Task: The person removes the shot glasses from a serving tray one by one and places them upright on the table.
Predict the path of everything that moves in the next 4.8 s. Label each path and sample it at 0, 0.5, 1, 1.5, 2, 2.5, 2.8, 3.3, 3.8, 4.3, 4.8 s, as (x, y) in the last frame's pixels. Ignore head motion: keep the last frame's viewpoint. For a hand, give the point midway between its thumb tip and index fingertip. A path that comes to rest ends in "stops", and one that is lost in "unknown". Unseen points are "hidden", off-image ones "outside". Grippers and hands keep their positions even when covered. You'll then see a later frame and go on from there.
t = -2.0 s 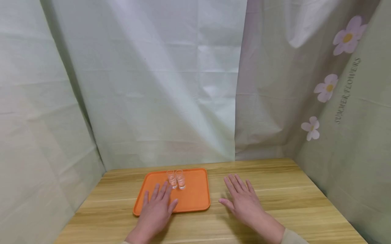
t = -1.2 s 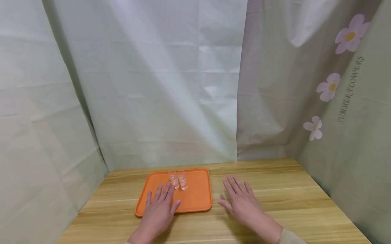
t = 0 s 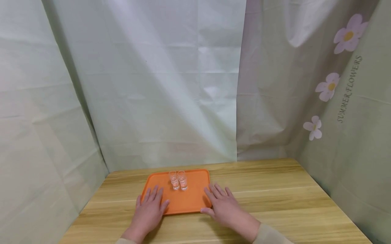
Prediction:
orange serving tray: (176, 192) (176, 192) (176, 192) (176, 192) (178, 193) (181, 194) (184, 194) (189, 195) (194, 195) (200, 196) (201, 197)
left hand: (158, 195) (154, 196) (151, 199) (151, 200) (153, 201) (156, 202) (159, 203) unknown
right hand: (196, 200) (193, 204) (194, 208) (195, 210) unknown

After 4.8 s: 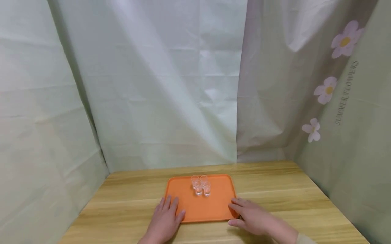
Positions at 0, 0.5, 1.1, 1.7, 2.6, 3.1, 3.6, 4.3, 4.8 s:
clear shot glass: (207, 190) (207, 190) (207, 190) (207, 190) (207, 190) (214, 191) (230, 188) (247, 186) (255, 185)
left hand: (174, 207) (165, 201) (162, 202) stops
right hand: (222, 215) (215, 193) (207, 186) (201, 186) (200, 190) (206, 191) (222, 187) (239, 183) (246, 182)

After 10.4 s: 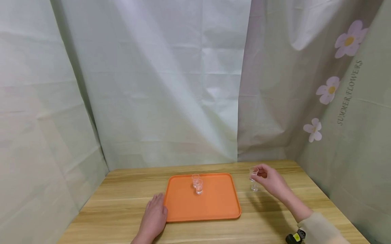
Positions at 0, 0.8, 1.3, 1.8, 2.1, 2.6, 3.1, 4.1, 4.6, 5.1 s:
clear shot glass: (254, 175) (271, 179) (268, 184) stops
right hand: (246, 174) (264, 178) (262, 183) (260, 184) (259, 176) (233, 171) (207, 180) (192, 186) (192, 187) (196, 187)

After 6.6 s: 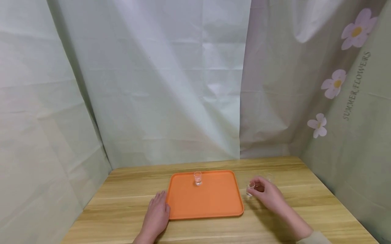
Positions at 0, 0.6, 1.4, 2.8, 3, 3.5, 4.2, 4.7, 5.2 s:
clear shot glass: (250, 190) (259, 192) stops
right hand: (242, 188) (251, 189) (254, 192) (212, 181) (205, 181) (196, 179) (191, 177) (190, 179) (194, 180)

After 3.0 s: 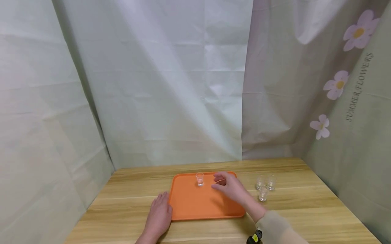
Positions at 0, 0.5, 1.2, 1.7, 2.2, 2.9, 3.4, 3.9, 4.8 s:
clear shot glass: (200, 180) (200, 180) (200, 180) (200, 180) (204, 181) (223, 185) (239, 185) (260, 185) (277, 189)
right hand: (207, 182) (199, 180) (193, 177) (192, 179) (196, 181) (214, 183) (230, 183) (251, 182) (269, 188)

